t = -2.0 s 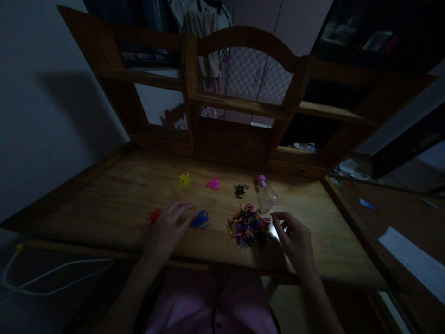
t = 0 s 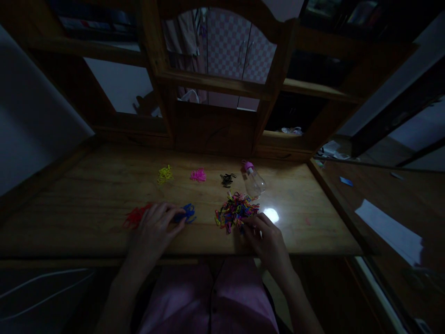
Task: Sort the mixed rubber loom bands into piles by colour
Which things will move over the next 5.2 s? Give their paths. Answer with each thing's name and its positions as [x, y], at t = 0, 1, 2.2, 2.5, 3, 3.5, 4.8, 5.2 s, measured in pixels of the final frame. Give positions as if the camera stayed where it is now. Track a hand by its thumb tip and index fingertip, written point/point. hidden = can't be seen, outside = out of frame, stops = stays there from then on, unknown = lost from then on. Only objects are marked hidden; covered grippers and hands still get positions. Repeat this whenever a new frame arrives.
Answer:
pink loom band: hidden hidden [224, 224] [227, 223] [234, 219] [231, 221] hidden hidden
left hand: [184, 219]/[184, 213] [223, 234]/[224, 231] [224, 225]/[222, 227] [225, 225]/[222, 223] [230, 221]/[235, 214] [228, 222]/[233, 213] [225, 222]/[231, 221] [222, 227]/[226, 229]
right hand: [249, 227]/[243, 224] [246, 222]/[248, 224] [240, 223]/[236, 216] [242, 221]/[237, 214] [241, 223]/[242, 221] [248, 220]/[244, 218] [255, 213]/[250, 208] [251, 211]/[247, 209]

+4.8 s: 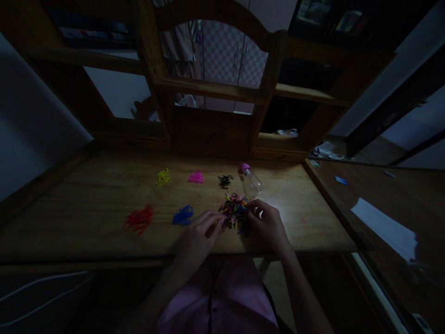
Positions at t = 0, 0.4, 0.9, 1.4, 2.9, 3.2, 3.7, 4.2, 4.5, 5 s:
blue loom band: hidden hidden hidden [247, 204] [188, 214] hidden hidden hidden hidden hidden
left hand: [222, 221]/[229, 221] [219, 226]/[224, 229] [219, 224]/[223, 227] [243, 216]/[239, 204] [147, 211]/[149, 208] [170, 222]/[173, 218] [225, 213]/[232, 207] [233, 215]/[240, 206] [234, 214]/[240, 207] [232, 213]/[237, 208]
right hand: [251, 212]/[247, 208] [248, 211]/[244, 208] [250, 209]/[250, 208] [248, 207]/[248, 205] [195, 216]/[186, 213] [218, 212]/[209, 207] [271, 213]/[266, 206] [262, 229]/[255, 220] [255, 233]/[245, 217] [250, 225]/[243, 219]

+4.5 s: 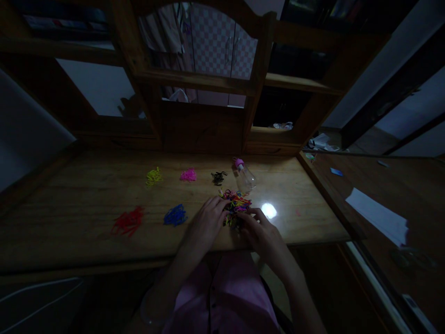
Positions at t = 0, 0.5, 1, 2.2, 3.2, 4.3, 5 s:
small bunch of mixed loom bands: hidden hidden [238, 212] [228, 216] [224, 219] [205, 223] [194, 218]
left hand: [227, 211]/[233, 204] [226, 210]/[230, 205] [236, 217]/[238, 208] [225, 209]/[232, 197] [221, 207]/[233, 194] [198, 213]/[209, 198] [186, 206]/[197, 188]
right hand: [249, 229]/[238, 214] [244, 221]/[237, 216] [243, 216]/[242, 213] [243, 212]/[241, 205] [240, 215]/[233, 213] [225, 175]/[224, 176] [206, 220]/[198, 209]

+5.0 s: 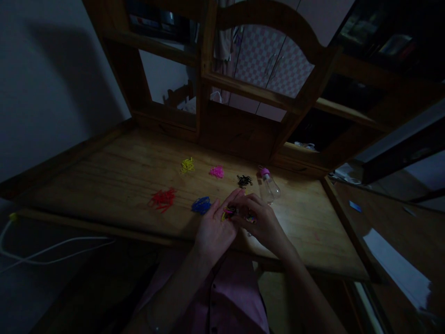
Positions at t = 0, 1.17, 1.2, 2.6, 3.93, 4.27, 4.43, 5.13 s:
small bunch of mixed loom bands: [229, 212] [249, 209] [249, 209] [236, 207] hidden [145, 199] [141, 203] [171, 217]
left hand: [224, 199]/[235, 186] [247, 212]/[247, 203] [247, 212]/[246, 203] [235, 209]/[234, 203] [191, 174]/[195, 166] [153, 192]/[159, 185] [149, 193]/[160, 187] [171, 223]/[184, 203]
right hand: [237, 217]/[233, 205] [254, 207]/[247, 204] [254, 207]/[247, 204] [252, 188]/[249, 184] [264, 197]/[258, 196] [262, 208]/[257, 207] [261, 208]/[256, 208] [220, 180]/[213, 178]

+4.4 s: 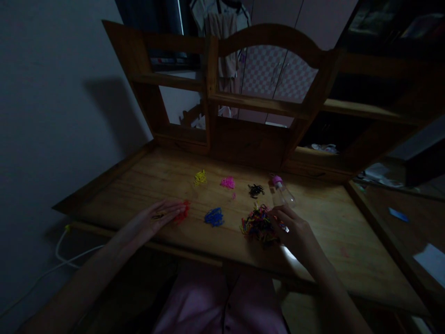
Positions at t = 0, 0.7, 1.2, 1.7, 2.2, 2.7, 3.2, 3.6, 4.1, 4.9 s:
small bunch of mixed loom bands: [159, 215] [184, 229] [198, 228] [212, 227] [196, 222] hidden hidden hidden hidden hidden
left hand: [166, 206]/[176, 200] [184, 234]/[196, 215] [197, 217]/[206, 203] [208, 219]/[214, 204] [197, 208]/[203, 198] [186, 163]/[198, 162] [240, 209]/[245, 209] [260, 226]/[264, 221] [262, 226]/[265, 225] [255, 219]/[254, 220]
right hand: [273, 219]/[268, 219] [230, 190]/[223, 189] [202, 239]/[194, 238] [215, 219]/[215, 218] [260, 188]/[258, 188] [273, 199]/[271, 202] [299, 228]/[293, 226] [287, 230]/[281, 225] [290, 233]/[283, 229] [277, 215]/[273, 214]

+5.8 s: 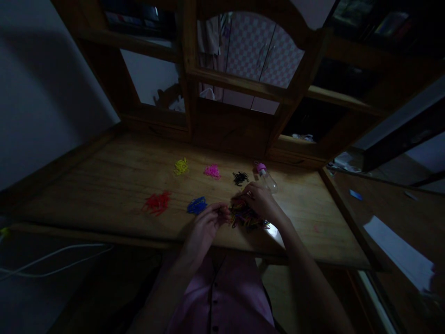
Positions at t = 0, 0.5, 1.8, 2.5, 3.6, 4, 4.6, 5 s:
small bunch of black loom bands: [223, 212] [233, 212] hidden [220, 229] [203, 228] stops
left hand: [220, 214]/[225, 206] [227, 203]/[240, 199] [212, 213]/[205, 225] [224, 215]/[233, 203] [205, 215]/[211, 202] [210, 212]/[217, 201] [206, 215]/[212, 207] [206, 214]/[212, 205]
right hand: [244, 196]/[241, 196] [241, 208]/[238, 207] [240, 198]/[240, 198] [250, 207]/[243, 206] [237, 210]/[232, 210] [243, 205]/[241, 203] [240, 202]/[230, 203] [237, 207]/[235, 206]

